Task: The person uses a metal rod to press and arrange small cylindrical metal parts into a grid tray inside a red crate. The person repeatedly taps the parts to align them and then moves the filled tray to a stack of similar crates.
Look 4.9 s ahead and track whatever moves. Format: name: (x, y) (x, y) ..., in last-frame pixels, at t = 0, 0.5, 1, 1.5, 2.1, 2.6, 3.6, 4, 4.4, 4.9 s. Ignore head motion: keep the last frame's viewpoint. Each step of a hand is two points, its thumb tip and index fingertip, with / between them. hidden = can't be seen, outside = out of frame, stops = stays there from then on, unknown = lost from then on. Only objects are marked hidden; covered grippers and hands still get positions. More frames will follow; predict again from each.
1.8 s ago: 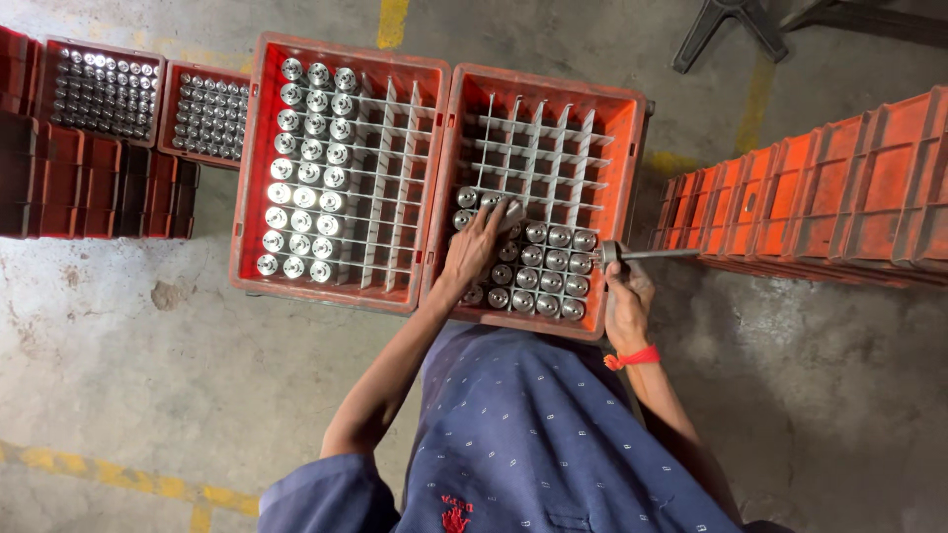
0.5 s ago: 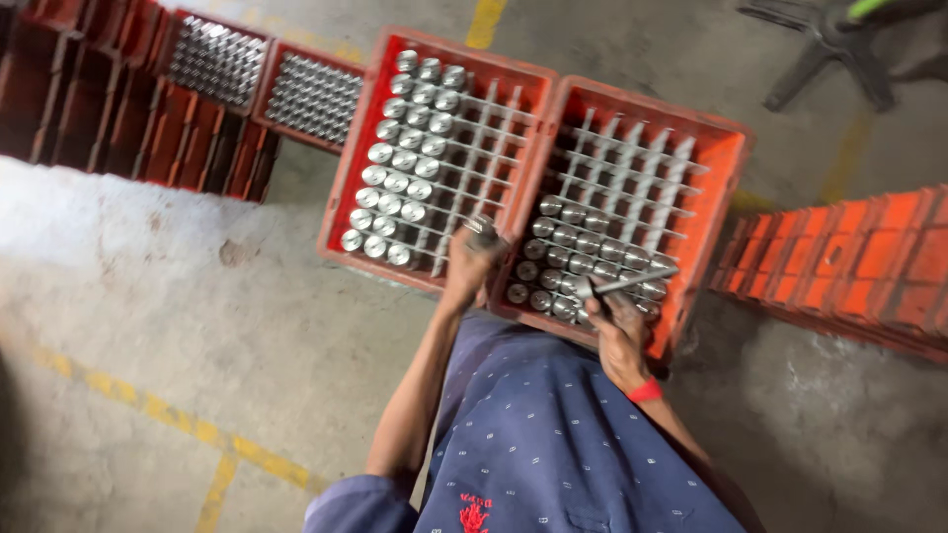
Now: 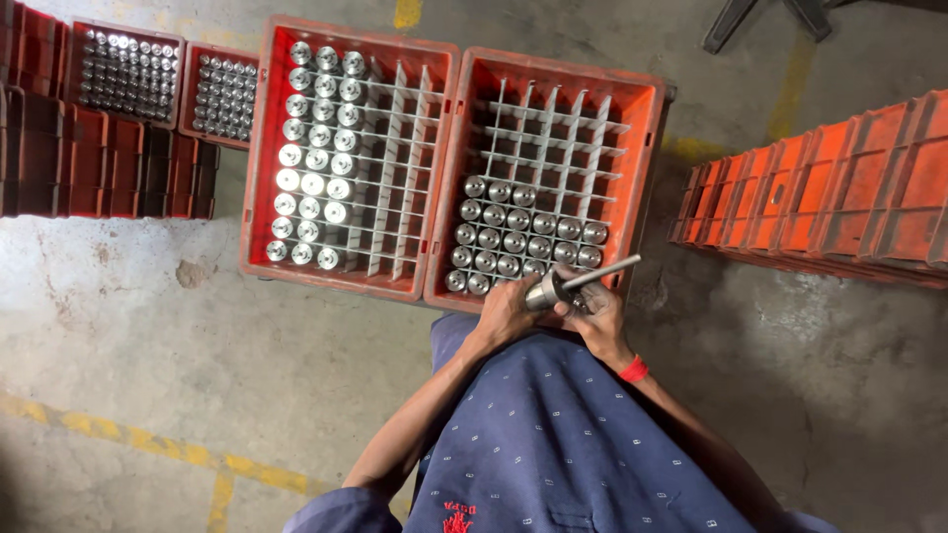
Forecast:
metal rod tool with round head: (588, 277) (668, 262) (637, 272) (592, 267) (576, 259) (605, 274) (617, 275) (595, 271) (573, 247) (603, 264)
shiny metal cylinder: (541, 293) (545, 203) stops
shiny metal cylinder: (327, 258) (327, 258) (327, 258) (299, 260) (518, 285) (555, 300) (572, 202) stops
shiny metal cylinder: (308, 231) (308, 231) (308, 231) (308, 231) (308, 231) (308, 231) (308, 231) (292, 237) (481, 262) (555, 291)
left hand: (551, 311)/(543, 287) (514, 224)/(546, 189) (396, 239)/(396, 225) (318, 270)/(301, 253) (530, 301)/(522, 273) (565, 322)/(558, 294) (336, 243)/(315, 217) (310, 243)/(283, 231) (496, 271)/(488, 244) (567, 313)/(556, 292)
right hand: (557, 303)/(561, 265) (635, 276)/(643, 252) (606, 287)/(608, 267) (566, 286)/(568, 263) (544, 284)/(550, 252) (574, 303)/(575, 271) (590, 290)/(590, 273) (567, 290)/(572, 264) (538, 276)/(542, 244) (577, 291)/(578, 264)

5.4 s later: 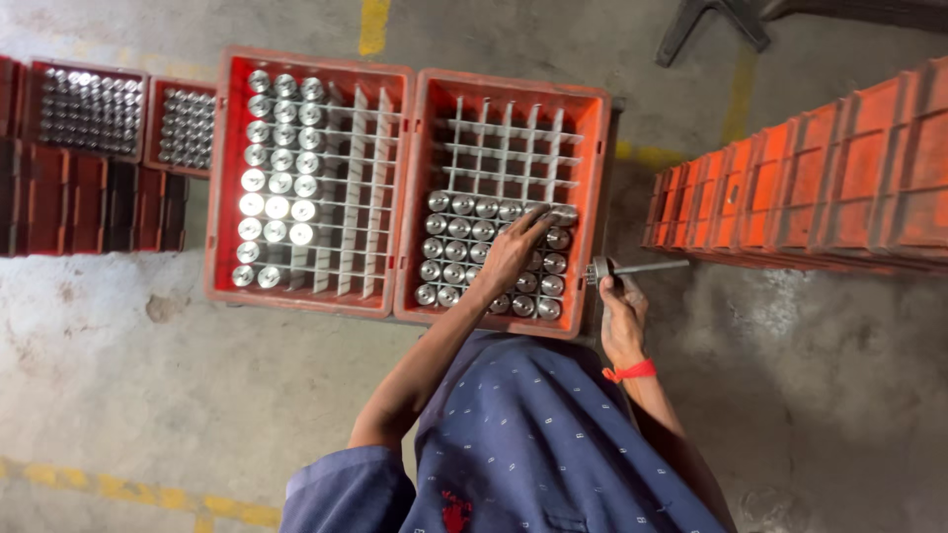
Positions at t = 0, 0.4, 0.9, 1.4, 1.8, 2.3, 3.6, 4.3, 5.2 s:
metal rod tool with round head: (631, 269) (602, 280) (567, 280) (544, 264) (569, 280) (584, 270) (574, 272) (543, 282) (611, 274)
shiny metal cylinder: (268, 277) (268, 277) (248, 286) (489, 291) (514, 305) (525, 301) (442, 175) stops
shiny metal cylinder: (247, 252) (247, 252) (247, 252) (247, 252) (247, 252) (247, 252) (234, 256) (499, 307) (465, 178)
left hand: (532, 240)/(554, 213) (312, 273)/(302, 259) (269, 291)/(250, 278) (502, 309)/(492, 289) (521, 324)/(518, 299) (537, 326)/(533, 302) (257, 261)/(229, 253) (515, 323)/(506, 300) (435, 215)/(431, 195)
right hand: (603, 281)/(606, 263) (577, 295)/(576, 278) (543, 299)/(544, 277) (515, 294)/(517, 267) (537, 309)/(540, 276) (563, 294)/(560, 269) (549, 291)/(550, 269) (516, 313)/(517, 276) (586, 289)/(584, 278)

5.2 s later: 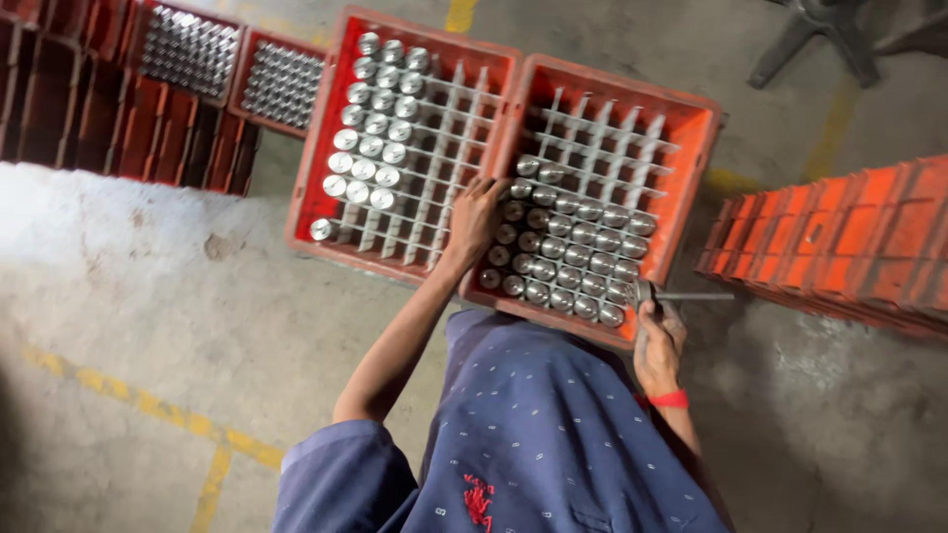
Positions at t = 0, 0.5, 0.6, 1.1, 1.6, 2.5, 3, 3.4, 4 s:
metal rod tool with round head: (674, 295) (630, 277) (632, 282) (600, 270) (629, 297) (665, 302) (625, 289) (624, 280) (665, 325)
shiny metal cylinder: (321, 230) (312, 228) (310, 228) (500, 267) (580, 318) (583, 179) stops
shiny metal cylinder: (381, 198) (381, 198) (381, 198) (381, 198) (381, 198) (381, 198) (381, 208) (555, 300) (613, 349)
left hand: (508, 205)/(508, 184) (341, 226)/(326, 224) (341, 229)/(320, 226) (503, 277)/(502, 243) (582, 349)/(580, 331) (416, 209)/(410, 190) (399, 216)/(380, 199) (560, 319)/(554, 296) (620, 373)/(612, 342)
right hand: (645, 305)/(645, 294) (600, 293)/(606, 268) (599, 300)/(606, 274) (567, 297)/(572, 264) (602, 325)/(601, 292) (633, 312)/(637, 297) (594, 307)/(599, 282) (588, 307)/(592, 274) (638, 360)/(633, 324)

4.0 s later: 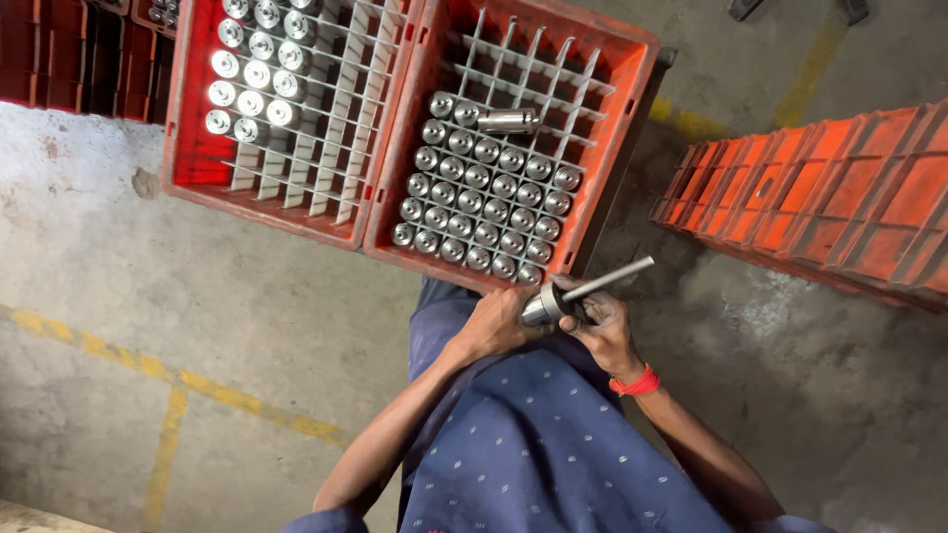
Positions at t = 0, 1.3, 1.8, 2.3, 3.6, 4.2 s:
metal rod tool with round head: (592, 284) (601, 261) (579, 233) (543, 230) (615, 232) (577, 221)
shiny metal cylinder: (536, 309) (580, 147) stops
shiny metal cylinder: (246, 129) (246, 129) (271, 132) (248, 159) (540, 130) (525, 129)
left hand: (546, 331)/(542, 299) (450, 180)/(441, 163) (310, 145)/(288, 118) (337, 167)/(320, 147) (536, 154)/(562, 125) (267, 117)/(237, 96)
right hand: (561, 321)/(562, 282) (565, 269)/(573, 247) (544, 255)/(553, 229) (507, 258)/(517, 224) (577, 246)/(587, 223) (538, 242)/(551, 213)

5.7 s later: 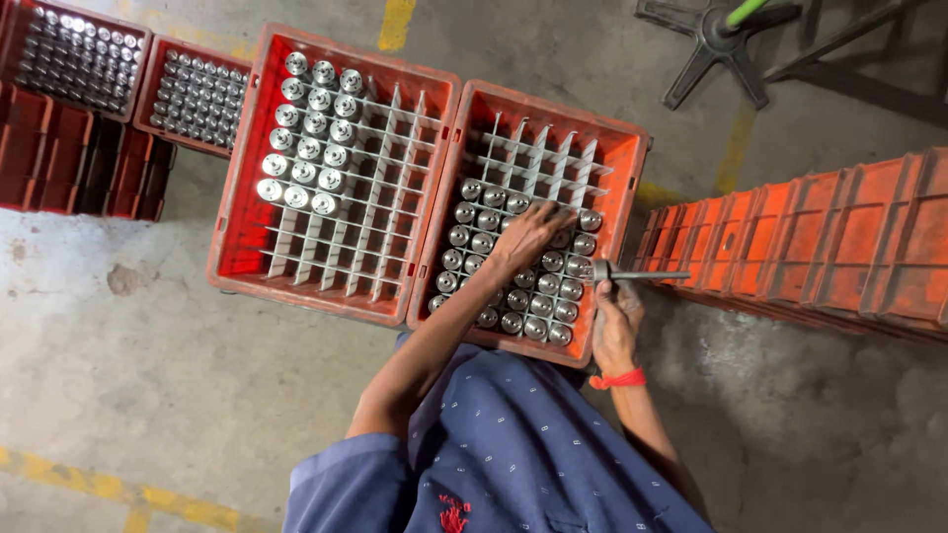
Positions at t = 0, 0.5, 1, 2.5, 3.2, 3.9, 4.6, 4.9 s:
metal rod tool with round head: (633, 274) (608, 296) (597, 296) (629, 268) (594, 283) (546, 280) (545, 309) (598, 280)
shiny metal cylinder: (323, 203) (325, 203) (289, 215) (480, 161) (470, 171) stops
shiny metal cylinder: (296, 197) (296, 197) (296, 197) (296, 197) (293, 196) (449, 301) (492, 323) (485, 275)
left hand: (541, 226)/(575, 197) (341, 218)/(342, 190) (334, 226)/(302, 199) (464, 186)/(482, 149) (325, 194)/(298, 179) (474, 304)/(460, 291) (508, 343)/(498, 310) (503, 303)/(485, 272)
right hand: (601, 284)/(604, 266) (578, 308)/(579, 290) (565, 315)/(569, 289) (596, 279)/(600, 260) (568, 304)/(571, 279) (513, 314)/(515, 282) (515, 341)/(518, 302) (565, 305)/(567, 273)

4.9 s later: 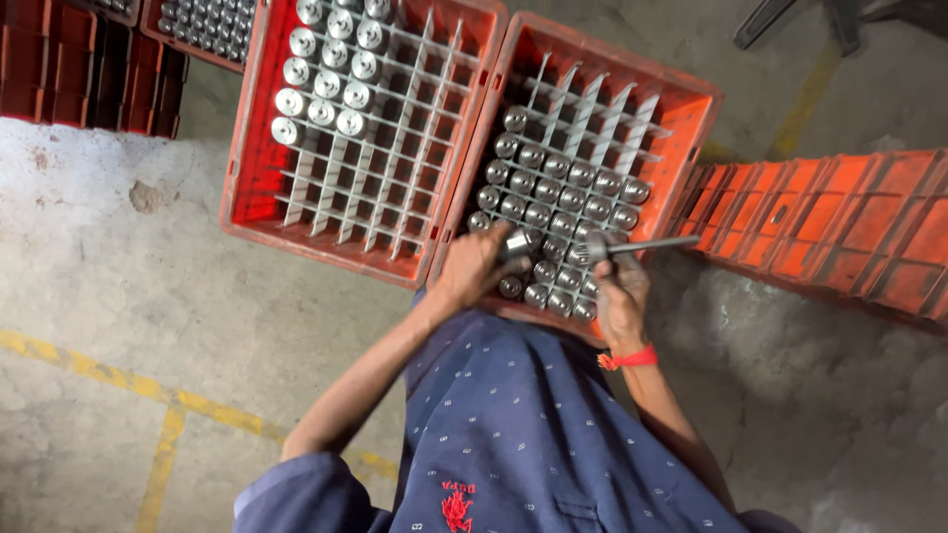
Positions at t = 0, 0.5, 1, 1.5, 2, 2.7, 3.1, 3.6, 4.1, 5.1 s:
metal rod tool with round head: (634, 246) (637, 248) (625, 249) (593, 250) (578, 274) (654, 244) (643, 263) (625, 263) (587, 238) (640, 241)
shiny metal cylinder: (517, 244) (524, 85) (516, 91) stops
shiny metal cylinder: (284, 130) (284, 130) (287, 123) (329, 194) (515, 296) (542, 49) stops
shiny metal cylinder: (350, 123) (350, 123) (350, 123) (350, 123) (350, 123) (350, 123) (350, 123) (343, 125) (516, 258) (550, 114)
left hand: (529, 262)/(512, 227) (510, 108)/(533, 80) (312, 129)/(275, 100) (395, 176)/(378, 176) (527, 306)/(528, 279) (535, 74)/(547, 22) (406, 120)/(388, 99) (372, 128)/(333, 101) (514, 270)/(513, 241) (516, 132)/(529, 106)
right hand: (594, 269)/(601, 234) (601, 262)/(609, 237) (590, 267)/(597, 241) (562, 281)/(565, 245) (542, 308)/(548, 261) (613, 259)/(623, 231) (604, 275)/(612, 249) (589, 280)/(597, 251) (546, 268)/(555, 231) (601, 253)/(608, 232)

